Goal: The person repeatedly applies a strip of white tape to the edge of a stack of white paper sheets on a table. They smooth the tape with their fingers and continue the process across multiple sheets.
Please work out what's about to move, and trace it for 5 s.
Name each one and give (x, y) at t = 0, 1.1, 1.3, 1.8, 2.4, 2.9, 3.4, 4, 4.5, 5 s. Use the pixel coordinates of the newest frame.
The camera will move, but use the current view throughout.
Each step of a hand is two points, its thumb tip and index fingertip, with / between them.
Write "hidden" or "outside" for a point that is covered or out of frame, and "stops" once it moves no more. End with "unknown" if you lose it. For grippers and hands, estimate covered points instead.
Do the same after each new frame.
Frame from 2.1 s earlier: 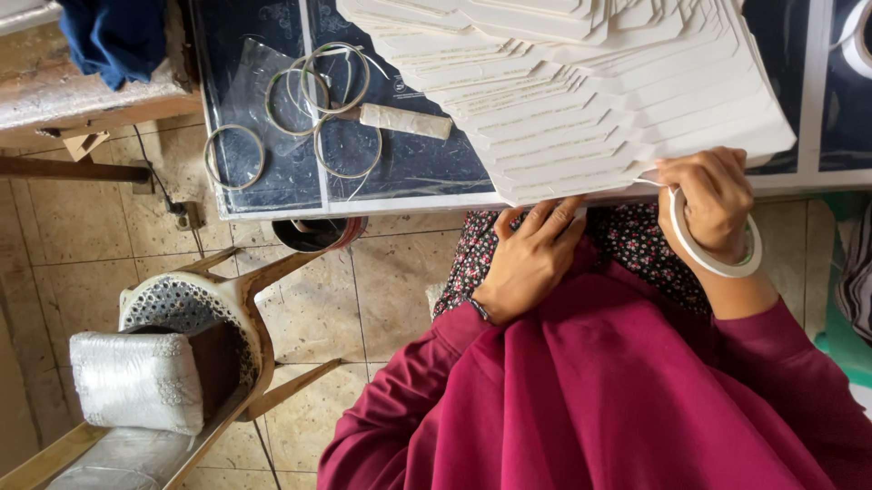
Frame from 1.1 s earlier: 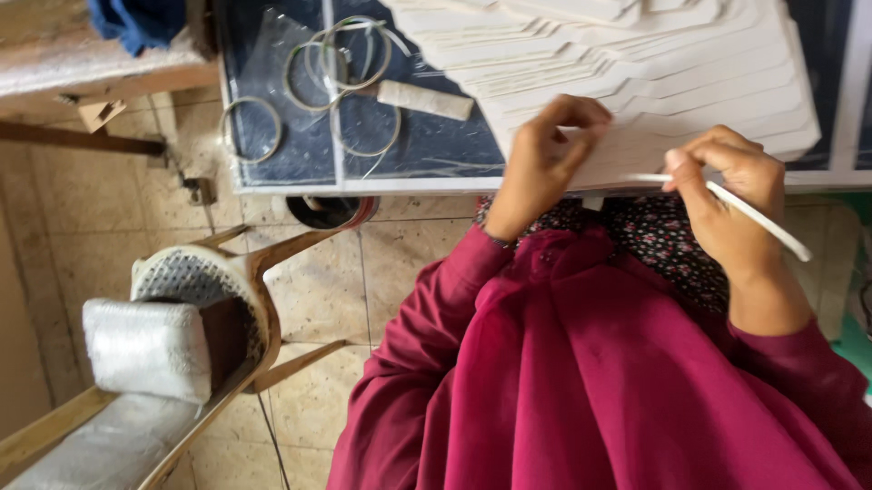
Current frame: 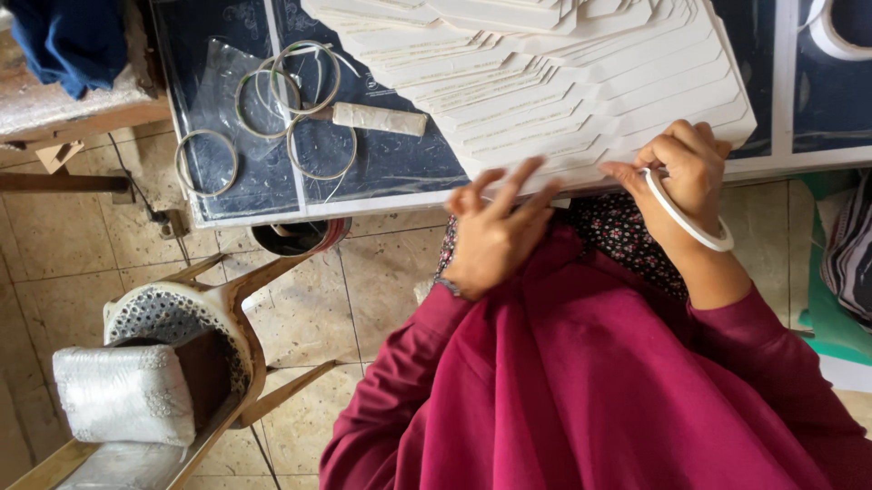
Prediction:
white tape roll: (688, 211) (688, 230) (710, 227) (602, 217) (684, 215) (686, 215) (696, 220) (630, 216) (658, 212) (695, 214)
left hand: (547, 203)/(559, 183) (588, 159)/(576, 154) (586, 156)/(572, 152) (491, 201)/(478, 192) (522, 205)/(526, 195) (558, 235)/(558, 225) (585, 156)/(571, 151) (471, 159)/(470, 167) (496, 199)/(485, 195) (577, 201)/(595, 177)
right hand: (596, 168)/(643, 169) (638, 165)/(648, 184) (661, 152)/(656, 193) (522, 176)/(542, 199) (595, 172)/(635, 177) (642, 146)/(638, 167) (625, 151)/(625, 135) (544, 183)/(545, 190) (576, 171)/(596, 177) (605, 175)/(638, 174)

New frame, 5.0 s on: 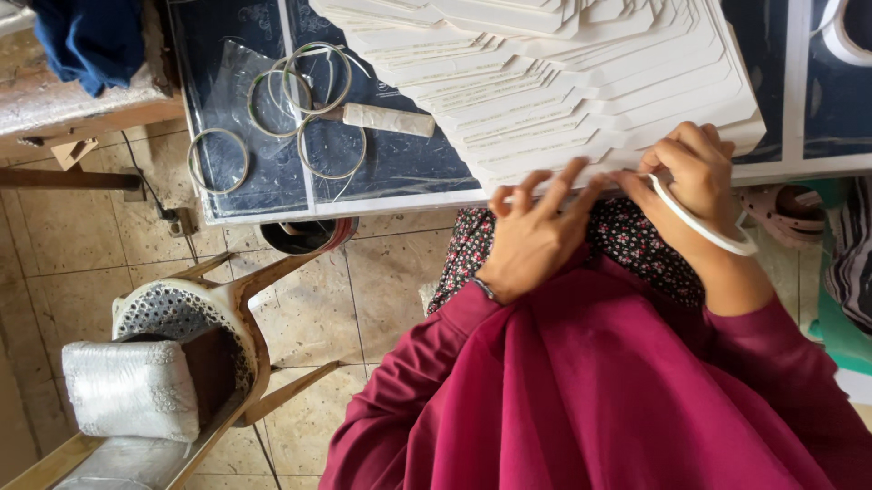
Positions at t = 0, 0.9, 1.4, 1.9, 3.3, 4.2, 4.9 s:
white tape roll: (703, 216) (713, 223) (673, 213) (632, 220) (710, 219) (618, 222) (706, 216)
left hand: (584, 202)/(603, 178) (598, 159)/(586, 157) (512, 155)/(508, 152) (502, 200)/(492, 193) (596, 159)/(584, 154) (504, 202)/(492, 196) (587, 218)/(610, 192)
right hand: (612, 176)/(646, 175) (657, 149)/(654, 157) (576, 178)/(579, 198) (548, 188)/(574, 186) (654, 146)/(661, 154) (540, 178)/(564, 194) (616, 177)/(646, 174)

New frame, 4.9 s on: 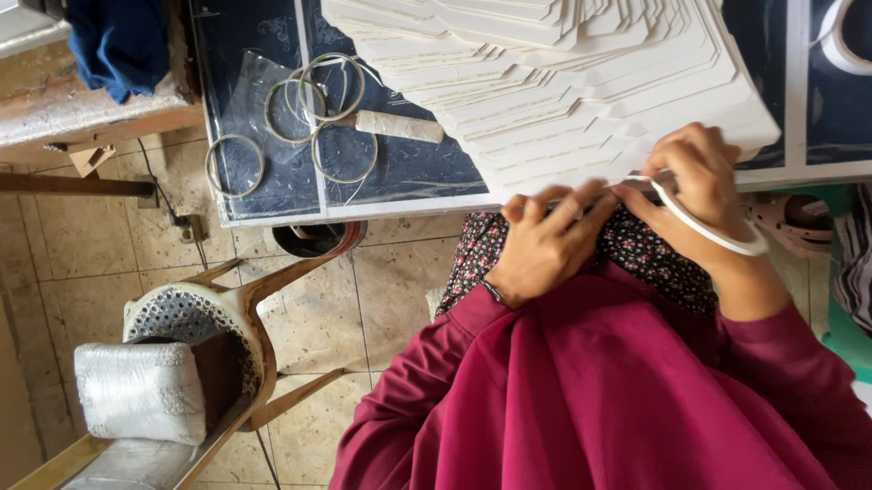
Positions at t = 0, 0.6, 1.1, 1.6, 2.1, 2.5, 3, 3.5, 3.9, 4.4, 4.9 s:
white tape roll: (710, 219) (730, 208) (731, 237) (618, 220) (703, 219) (715, 225) (725, 219) (730, 239) (620, 222) (715, 213) (725, 220)
left hand: (593, 221)/(616, 196) (591, 171)/(593, 165) (598, 163)/(587, 158) (510, 205)/(497, 196) (530, 205)/(535, 196) (586, 237)/(596, 211) (594, 179)/(600, 178) (603, 169)/(588, 164) (491, 197)/(488, 193) (512, 202)/(505, 199) (593, 237)/(606, 214)
right hand: (621, 182)/(650, 179) (645, 154)/(645, 152) (682, 163)/(670, 197) (535, 184)/(554, 203) (612, 177)/(652, 180) (670, 158)/(665, 176) (637, 171)/(641, 159) (696, 161)/(677, 196) (537, 187)/(557, 209) (628, 171)/(653, 181) (653, 175)/(671, 173)

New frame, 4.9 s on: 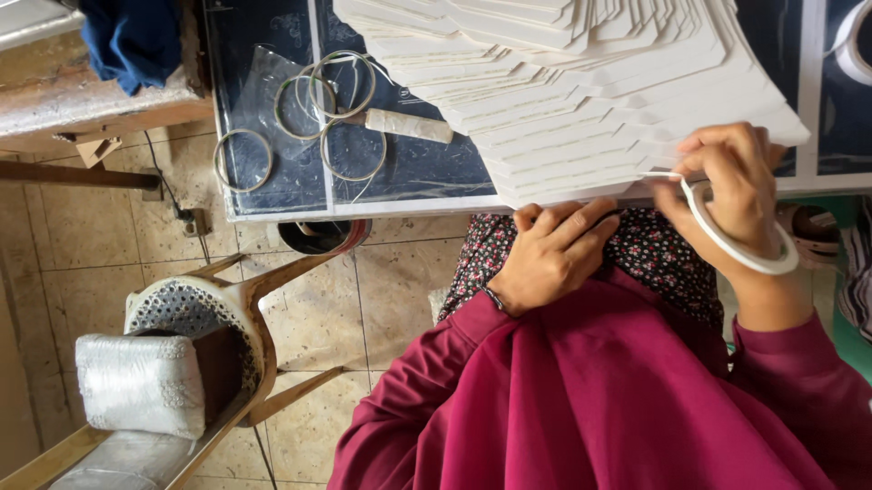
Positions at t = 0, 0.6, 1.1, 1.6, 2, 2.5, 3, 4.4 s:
white tape roll: (738, 227) (743, 220) (741, 231) (627, 229) (720, 225) (727, 233) (747, 225) (727, 219)
left hand: (603, 241)/(618, 218) (602, 174)/(601, 168) (606, 161)/(600, 157) (521, 208)/(511, 202) (528, 202)/(527, 202) (593, 248)/(601, 208) (604, 177)/(609, 169) (518, 202)/(510, 199)
right hand: (666, 180)/(684, 179) (667, 157)/(656, 150) (663, 163)/(659, 197) (550, 188)/(568, 208) (633, 181)/(667, 187) (683, 168)/(675, 184) (668, 163)/(657, 155) (635, 171)/(661, 183)

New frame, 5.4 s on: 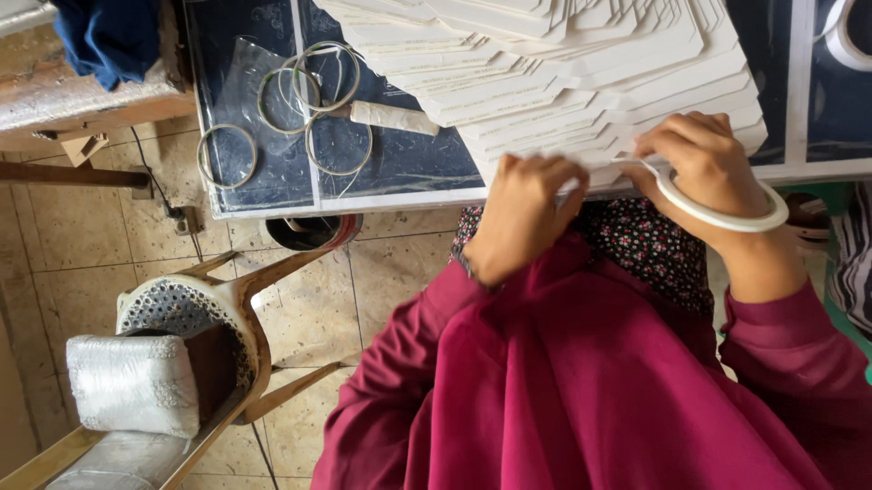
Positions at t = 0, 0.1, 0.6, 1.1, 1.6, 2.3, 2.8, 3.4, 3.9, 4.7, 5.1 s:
white tape roll: (722, 200) (733, 210) (732, 215) (609, 214) (701, 212) (695, 205) (703, 228) (618, 216) (712, 211) (700, 220) (720, 219)
left hand: (585, 183)/(585, 185) (592, 163)/(588, 153) (593, 157)/(583, 152) (506, 199)/(490, 188) (512, 197)/(507, 200) (577, 238)/(569, 237) (608, 164)/(592, 157) (488, 186)/(486, 184) (507, 196)/(499, 193) (568, 236)/(566, 230) (577, 216)/(574, 219)
right hand: (620, 168)/(638, 156) (652, 150)/(643, 147) (651, 153)/(648, 179) (530, 175)/(545, 197) (611, 174)/(647, 180) (644, 129)/(646, 162) (660, 157)/(668, 176) (537, 180)/(545, 201) (628, 166)/(652, 181) (653, 143)/(655, 172) (641, 172)/(646, 169)

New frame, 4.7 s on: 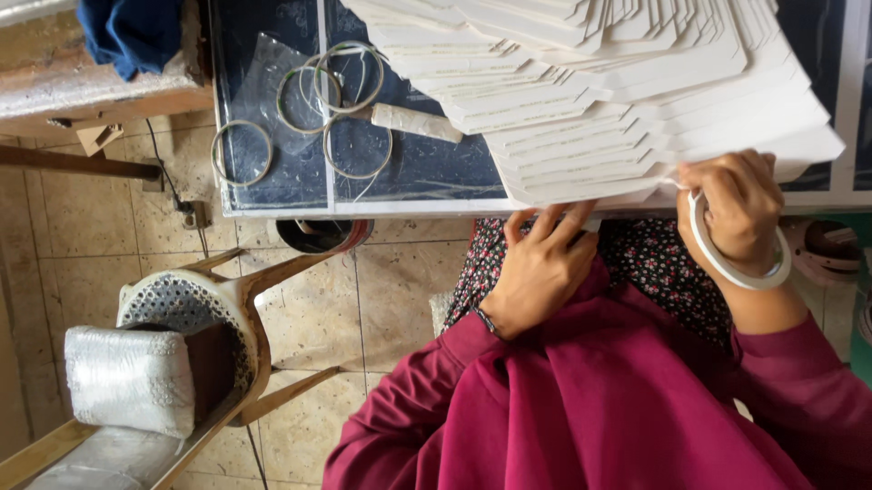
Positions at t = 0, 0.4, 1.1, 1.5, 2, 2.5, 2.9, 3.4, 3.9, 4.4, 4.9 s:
white tape roll: (738, 241) (763, 242) (798, 260) (650, 236) (747, 233) (742, 242) (745, 235) (747, 234) (775, 237) (782, 234) (649, 233)
left hand: (593, 250)/(591, 244) (607, 230)/(603, 233) (629, 185)/(617, 179) (514, 200)/(512, 196) (531, 209)/(520, 203) (613, 226)/(640, 203) (604, 251)/(592, 257) (607, 254)/(600, 250) (639, 175)/(628, 168) (631, 157)/(627, 156) (535, 211)/(519, 200)
right hand: (691, 157)/(691, 187) (677, 187)/(682, 184) (735, 173)/(722, 207) (564, 189)/(578, 217) (653, 181)/(680, 197) (647, 200)/(681, 197) (705, 151)/(699, 181) (686, 155)/(694, 170) (692, 167)/(693, 146) (677, 173)/(674, 204) (563, 192)/(570, 213)

